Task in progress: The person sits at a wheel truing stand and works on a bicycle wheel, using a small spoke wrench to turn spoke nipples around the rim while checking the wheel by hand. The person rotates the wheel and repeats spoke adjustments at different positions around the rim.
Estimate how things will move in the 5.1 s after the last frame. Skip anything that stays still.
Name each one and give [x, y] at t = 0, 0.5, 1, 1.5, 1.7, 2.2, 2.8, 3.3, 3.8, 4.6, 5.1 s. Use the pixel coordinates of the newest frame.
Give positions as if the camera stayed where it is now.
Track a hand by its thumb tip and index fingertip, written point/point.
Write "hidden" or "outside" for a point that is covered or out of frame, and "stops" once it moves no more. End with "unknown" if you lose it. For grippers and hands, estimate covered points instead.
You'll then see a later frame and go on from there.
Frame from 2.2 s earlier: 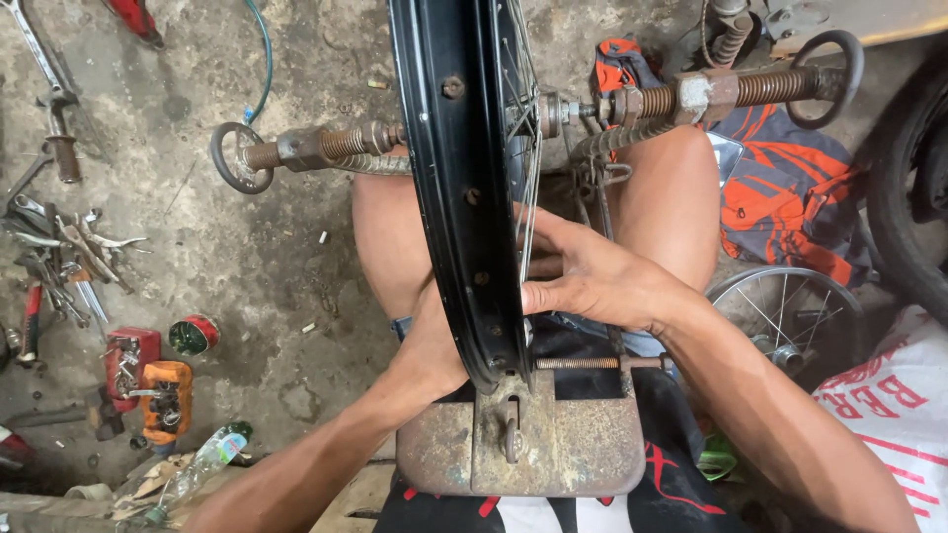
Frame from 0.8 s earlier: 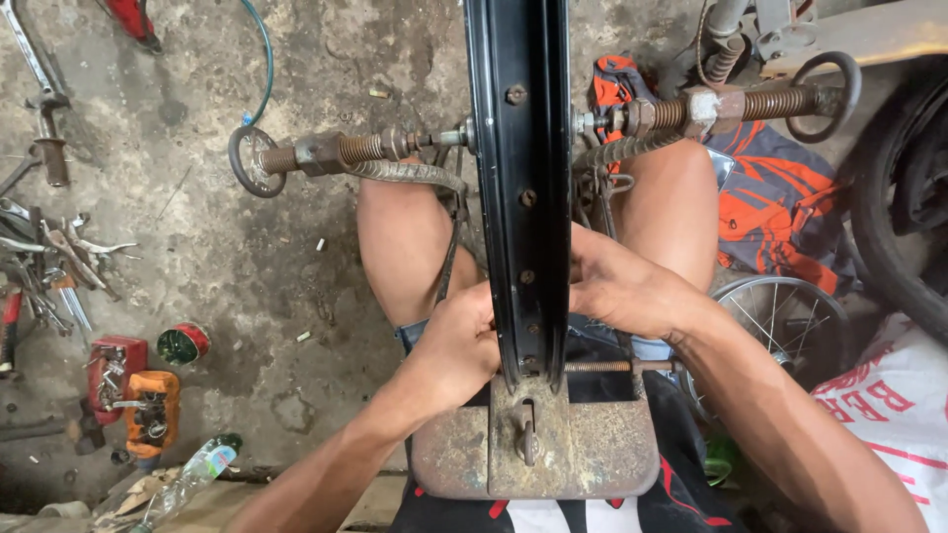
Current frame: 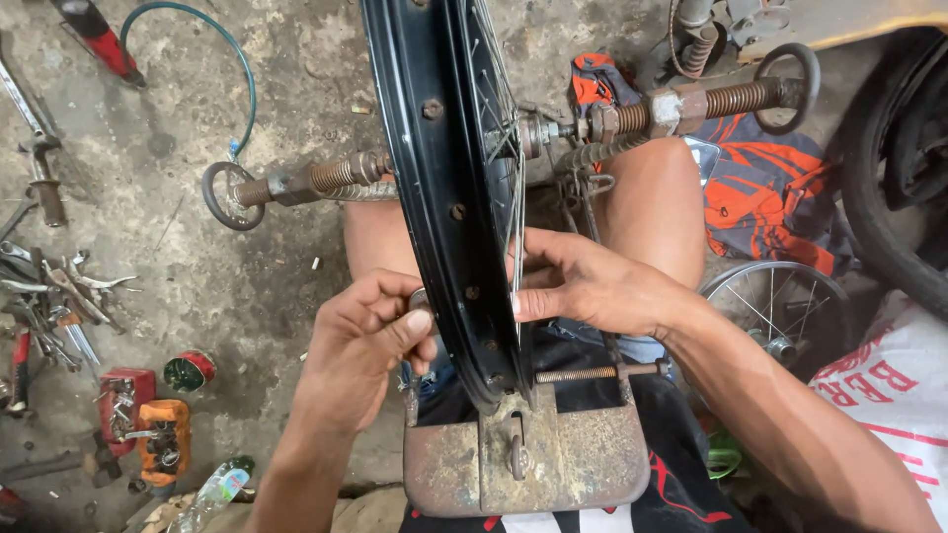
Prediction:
black-rimmed spoked bicycle wheel: [456, 175] [454, 176] [422, 171] [401, 170] [400, 169] [406, 167] [448, 183] [534, 171] [543, 172] [529, 179] [514, 180]
round metal spoke wrench: [419, 302] [443, 320] [466, 337] [489, 354] [491, 358] [498, 354] [517, 359] [505, 348] [513, 342] [498, 345] hidden
left hand: [427, 317]/[433, 301] [469, 345]/[476, 335] [442, 326]/[443, 319] [478, 351]/[474, 333] [481, 351]/[478, 336] [483, 351]/[478, 336] [510, 354]/[498, 342] [507, 332]/[498, 341] [509, 336]/[495, 334] [496, 339]/[484, 334] [480, 338]/[476, 336]
right hand: [506, 311]/[501, 284] [511, 305]/[486, 260] [497, 317]/[473, 262] [495, 319]/[489, 282] [498, 320]/[485, 279] [498, 319]/[493, 283] [516, 332]/[516, 307] [539, 336]/[520, 325] [524, 329]/[523, 330] [542, 328]/[527, 307] [556, 332]/[530, 327]

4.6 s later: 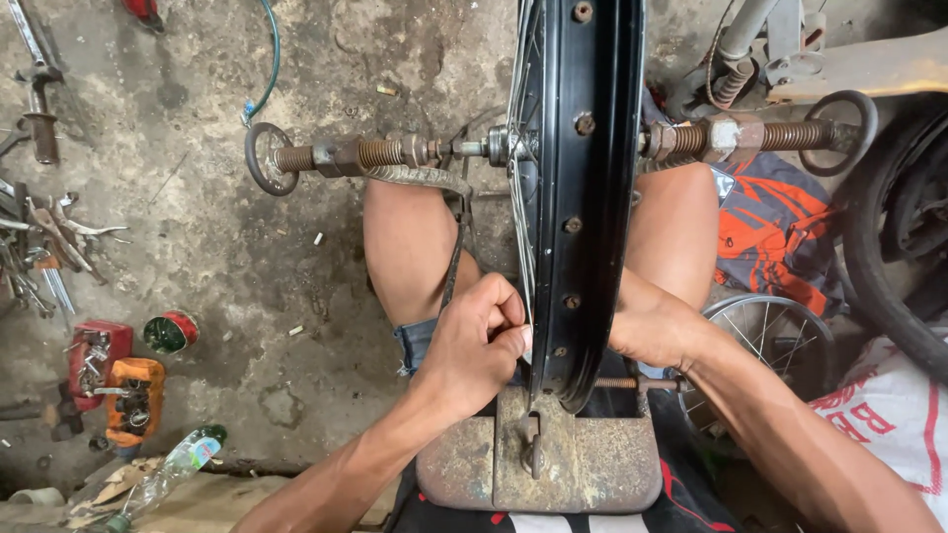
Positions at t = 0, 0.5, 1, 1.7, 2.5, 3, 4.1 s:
black-rimmed spoked bicycle wheel: [575, 178] [559, 177] [507, 173] [500, 176] [606, 175] [591, 179] [505, 176]
round metal spoke wrench: [526, 341] hidden hidden hidden [551, 334] hidden hidden
left hand: [524, 334]/[513, 327] [508, 331]/[507, 329] [549, 348]/[531, 310] [531, 350]/[530, 336] [542, 338]/[523, 327] [549, 347]/[517, 320] [558, 349]/[547, 348]
right hand: [566, 329]/[551, 306] [578, 334]/[554, 326] [551, 347]/[560, 334] [555, 355]/[561, 335] [579, 366]/[566, 356] [579, 364]/[562, 345] [543, 362]/[551, 374]

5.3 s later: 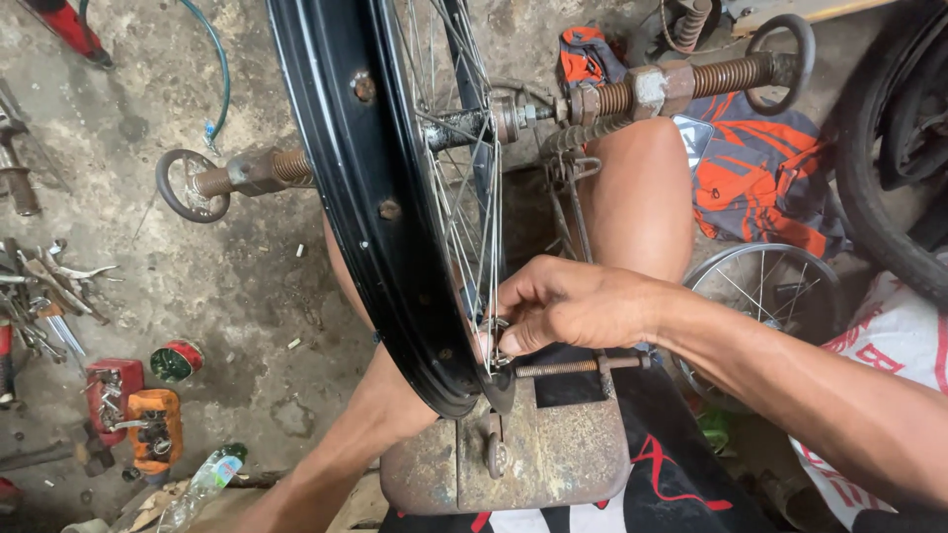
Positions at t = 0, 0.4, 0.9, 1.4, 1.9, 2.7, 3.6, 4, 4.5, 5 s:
black-rimmed spoked bicycle wheel: [407, 175] [398, 176] [396, 175] [414, 175] [427, 171] [478, 170] [535, 161] [550, 153] [556, 137] [542, 151]
round metal spoke wrench: [496, 341] [500, 344] [503, 344] [503, 339] [511, 338] [456, 339] [440, 337] [468, 349] [485, 352] [506, 354]
left hand: [487, 350]/[476, 351] [485, 359]/[474, 341] [482, 358]/[469, 339] [497, 352]/[485, 354] [494, 356]/[479, 344] [455, 339]/[450, 362] [450, 354]/[432, 334] [460, 341]/[474, 324] [478, 353]/[475, 343] [493, 353]/[493, 344]
right hand: [500, 356]/[487, 358] [514, 351]/[516, 344] [521, 338]/[515, 325] [523, 331]/[513, 320] [513, 333]/[508, 322] [546, 299]/[530, 299] [515, 291]/[527, 287] [585, 404]/[547, 363] [592, 434]/[587, 395] [597, 438]/[596, 409]

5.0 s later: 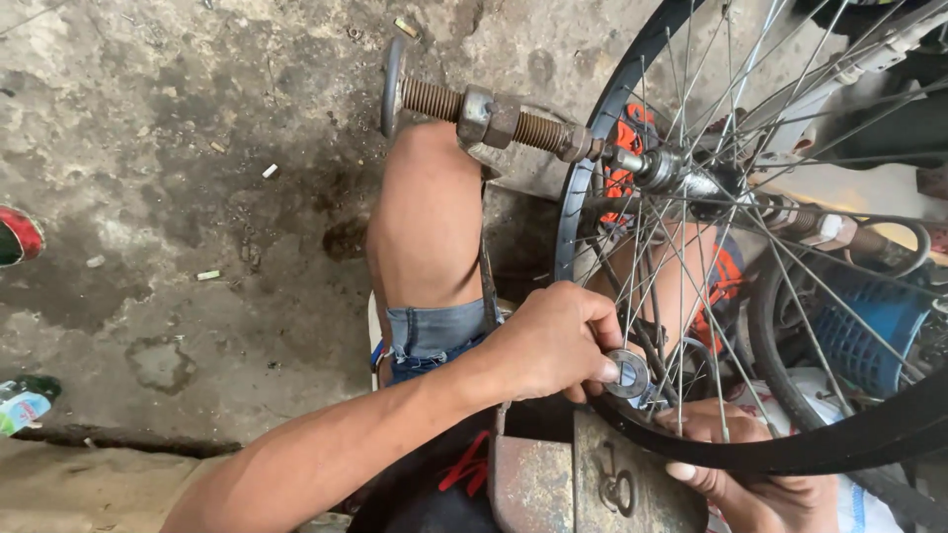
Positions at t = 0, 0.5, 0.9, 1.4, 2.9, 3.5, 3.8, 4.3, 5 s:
black-rimmed spoked bicycle wheel: [718, 200] [713, 199] [704, 199] [712, 193] [679, 196] [674, 193] [671, 198] [671, 188] [669, 186]
round metal spoke wrench: [625, 373] [623, 374] [615, 378] [631, 388] [603, 385] [601, 384] [600, 386] [598, 386] hidden
left hand: [608, 368]/[608, 359] [600, 359]/[606, 351] [597, 352]/[603, 318] [608, 377]/[609, 358] [597, 372]/[575, 355] [590, 368]/[573, 350] [588, 356]/[574, 346] [588, 364]/[573, 352] [596, 359]/[576, 344]
right hand: [680, 471]/[688, 445] [690, 468]/[687, 436] [684, 470]/[685, 438] [687, 467]/[693, 437] [621, 437]/[632, 414] [623, 432]/[627, 420] [625, 429]/[627, 417] [621, 439]/[625, 410] [625, 429]/[633, 403]

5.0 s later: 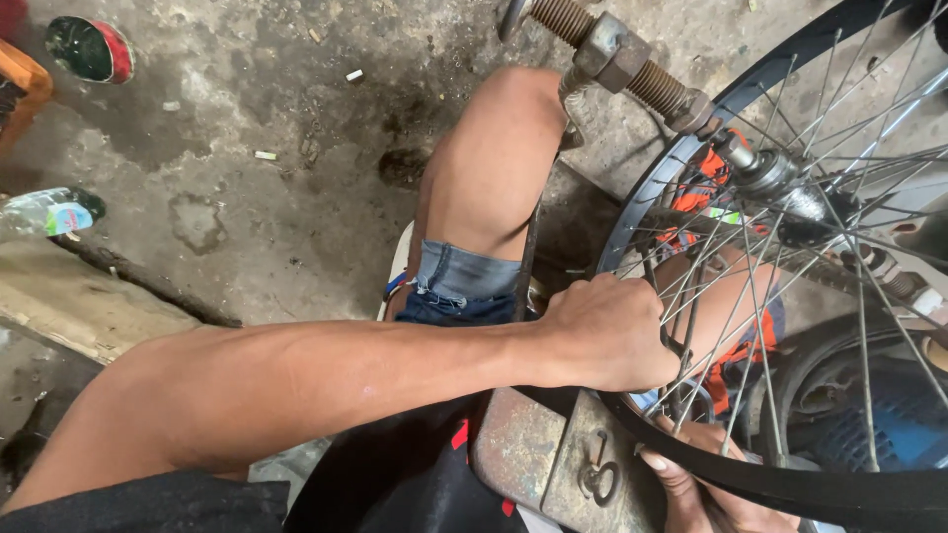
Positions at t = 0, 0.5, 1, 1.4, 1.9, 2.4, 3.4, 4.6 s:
black-rimmed spoked bicycle wheel: [800, 215] [799, 211] [800, 208] [801, 214] [880, 221] [907, 210] outside outside
round metal spoke wrench: hidden hidden hidden hidden [672, 335] [576, 124] [499, 136] [483, 100]
left hand: [654, 359]/[631, 341] [685, 354]/[627, 332] [671, 370]/[627, 349] [642, 361]/[621, 339] [672, 323]/[658, 310] [572, 111]/[574, 120] [498, 125]/[492, 127] [477, 88]/[471, 91]
right hand: [651, 440]/[669, 418] [646, 441]/[659, 419] [647, 438]/[663, 421] [647, 438]/[664, 420] [638, 426]/[662, 412] [761, 419]/[764, 393] outside outside

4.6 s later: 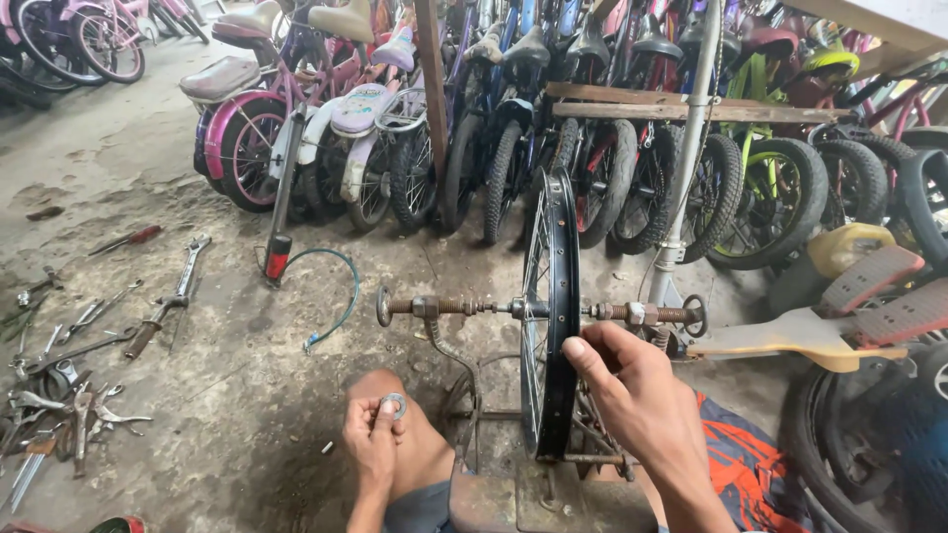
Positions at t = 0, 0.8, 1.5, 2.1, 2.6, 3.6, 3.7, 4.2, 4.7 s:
black-rimmed spoked bicycle wheel: [552, 311] [546, 304] [557, 338] [605, 359] [540, 344] [563, 343] stops
round metal spoke wrench: [393, 406] [413, 343] [487, 435] [499, 440] [493, 439] [486, 464] hidden hidden hidden
left hand: [386, 402]/[385, 406] [412, 346]/[407, 342] [482, 433]/[479, 430] [496, 441]/[489, 442] [490, 437]/[484, 442] [486, 453]/[491, 452] [493, 468]/[498, 463] [509, 522]/[500, 527] [505, 526]/[501, 527]
right hand: [568, 348]/[584, 331] [563, 411]/[578, 407] [652, 479]/[652, 455] outside/[765, 522] [611, 509]/[596, 496] outside outside outside outside

